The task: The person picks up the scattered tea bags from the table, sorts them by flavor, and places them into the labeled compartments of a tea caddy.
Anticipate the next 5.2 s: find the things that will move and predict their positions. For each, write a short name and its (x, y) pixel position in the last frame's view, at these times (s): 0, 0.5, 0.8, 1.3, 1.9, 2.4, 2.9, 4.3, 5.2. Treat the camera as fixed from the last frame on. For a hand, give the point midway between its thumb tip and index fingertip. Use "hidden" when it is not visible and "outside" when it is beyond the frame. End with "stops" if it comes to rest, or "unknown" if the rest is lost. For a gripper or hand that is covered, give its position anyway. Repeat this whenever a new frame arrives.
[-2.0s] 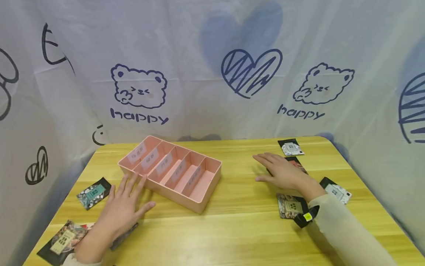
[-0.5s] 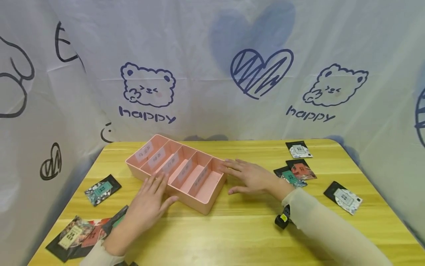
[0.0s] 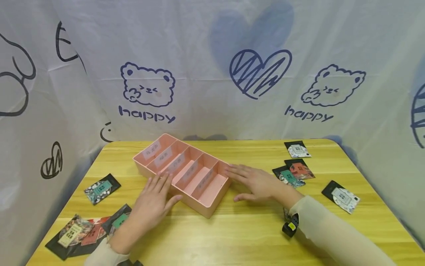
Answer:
pink divided tea caddy: (183, 172) (191, 174) (196, 176) (206, 179) (215, 183) (216, 183) (217, 182) (231, 185) (236, 185)
left hand: (177, 182) (182, 180) (185, 178) (191, 178) (196, 180) (195, 179) unknown
right hand: (227, 183) (234, 189) (237, 193) (243, 205) (245, 217) (236, 186) (229, 173) (246, 180) (254, 183)

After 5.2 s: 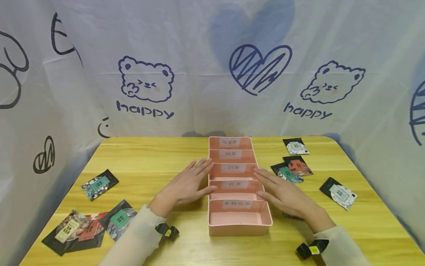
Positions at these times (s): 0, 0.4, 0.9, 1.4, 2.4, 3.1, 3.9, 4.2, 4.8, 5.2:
tea bag with yellow label: (298, 208) (298, 208) (298, 208) (298, 208) (300, 208) (302, 196) (294, 181) (287, 169) (266, 153) (253, 144)
right hand: (253, 180) (267, 179) (285, 187) (292, 193) (286, 197) (291, 182) (288, 166) (281, 155) (261, 141) (250, 133)

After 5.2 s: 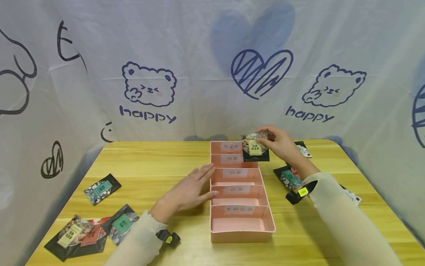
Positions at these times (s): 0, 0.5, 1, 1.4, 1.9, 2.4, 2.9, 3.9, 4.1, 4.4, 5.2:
tea bag with yellow label: (255, 147) (242, 139) (235, 139) (230, 139) (227, 142) (222, 147) stops
right hand: (252, 136) (241, 129) (234, 129) (230, 130) (226, 132) (222, 137) (223, 142) (227, 143) (229, 141) (237, 138) (264, 143)

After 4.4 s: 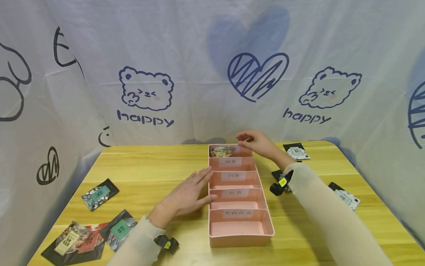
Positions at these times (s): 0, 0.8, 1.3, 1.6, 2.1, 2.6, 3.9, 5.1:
right hand: (234, 140) (262, 145) (278, 148) (288, 154) (294, 162) (294, 167) stops

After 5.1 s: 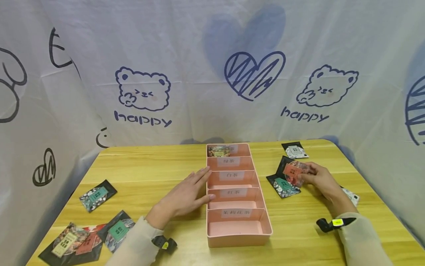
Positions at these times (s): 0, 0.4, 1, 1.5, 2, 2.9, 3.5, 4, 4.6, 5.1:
tea bag with red label: (292, 172) (293, 168) (292, 166) (285, 167) (272, 167) (250, 176) (238, 184) (230, 192) (226, 199) (227, 199)
right hand: (293, 168) (297, 162) (292, 156) (284, 154) (271, 154) (248, 163) (236, 168) (227, 176) (222, 184) (225, 186)

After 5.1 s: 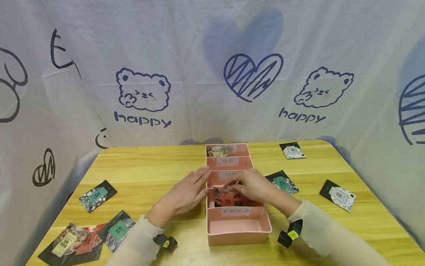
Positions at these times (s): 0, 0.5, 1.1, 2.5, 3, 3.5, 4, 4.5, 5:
right hand: (224, 185) (222, 189) (220, 190) (252, 170) (267, 167) (277, 170) (281, 176) (281, 178) (279, 179)

